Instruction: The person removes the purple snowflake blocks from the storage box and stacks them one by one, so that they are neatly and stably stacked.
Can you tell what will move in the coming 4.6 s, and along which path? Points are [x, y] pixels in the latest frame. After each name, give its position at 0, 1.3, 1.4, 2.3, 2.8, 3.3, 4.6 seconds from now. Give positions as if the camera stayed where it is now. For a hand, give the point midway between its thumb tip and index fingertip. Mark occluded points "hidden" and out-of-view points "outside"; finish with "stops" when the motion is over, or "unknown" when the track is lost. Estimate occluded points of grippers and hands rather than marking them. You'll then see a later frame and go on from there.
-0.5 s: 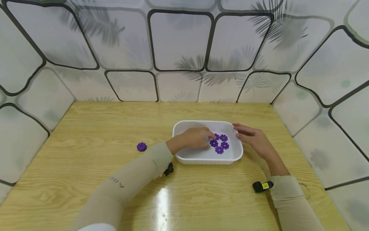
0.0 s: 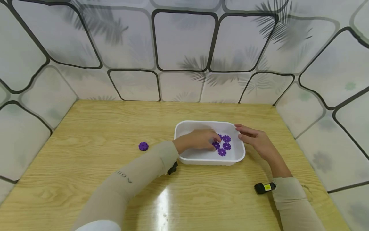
purple snowflake block: [216, 146] [183, 128] [178, 129] [143, 142] [143, 145] stops
left hand: [218, 146] [185, 130] [180, 130] [145, 141] [145, 145] [149, 139] [220, 151]

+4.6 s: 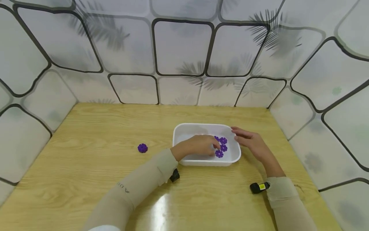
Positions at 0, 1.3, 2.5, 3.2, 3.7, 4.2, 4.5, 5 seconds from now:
purple snowflake block: [219, 153] [219, 155] [204, 138] [170, 135] [150, 138] [144, 143] [143, 146] [143, 147]
left hand: [217, 153] [221, 157] [206, 139] [171, 137] [153, 139] [146, 144] [144, 146] [143, 147]

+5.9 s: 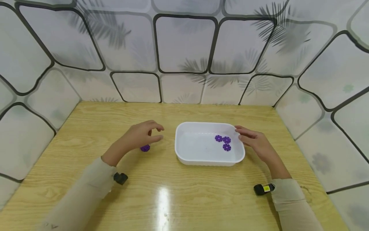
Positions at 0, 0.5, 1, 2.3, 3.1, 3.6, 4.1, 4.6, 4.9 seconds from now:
purple snowflake block: [227, 147] [227, 147] [227, 147] [227, 147] [223, 148] [225, 151] [226, 149] [218, 137] [214, 135]
left hand: [164, 134] [207, 135] [224, 143] [227, 150] [225, 150] [225, 152] [227, 149] [226, 141] [215, 136]

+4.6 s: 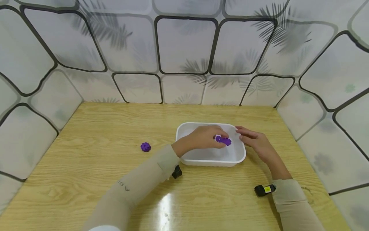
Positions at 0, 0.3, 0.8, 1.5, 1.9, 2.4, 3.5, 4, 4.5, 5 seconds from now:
purple snowflake block: [219, 138] [214, 135] [183, 131] [148, 140] [145, 144] [146, 146] hidden [145, 146] stops
left hand: [227, 142] [216, 137] [185, 132] [149, 140] [145, 143] [146, 146] [195, 130] [219, 141] [219, 143] [220, 143]

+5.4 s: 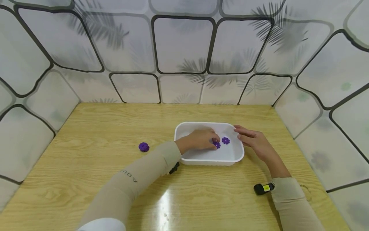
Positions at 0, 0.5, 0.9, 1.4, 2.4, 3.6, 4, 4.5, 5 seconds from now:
purple snowflake block: [216, 144] [217, 142] [214, 138] [201, 134] [146, 136] [144, 146] stops
left hand: [218, 146] [218, 144] [216, 139] [203, 136] [148, 137] [144, 145] [153, 136] [202, 131] [223, 136]

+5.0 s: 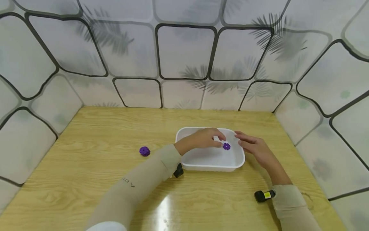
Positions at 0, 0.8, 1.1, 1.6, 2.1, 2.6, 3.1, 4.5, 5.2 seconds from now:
purple snowflake block: [227, 146] [226, 147] [227, 144] [227, 144] [226, 146] [225, 150] [227, 149] [173, 138] [143, 148]
left hand: [224, 142] [229, 149] [234, 148] [232, 146] [228, 147] [226, 150] [227, 151] [174, 139] [144, 149]

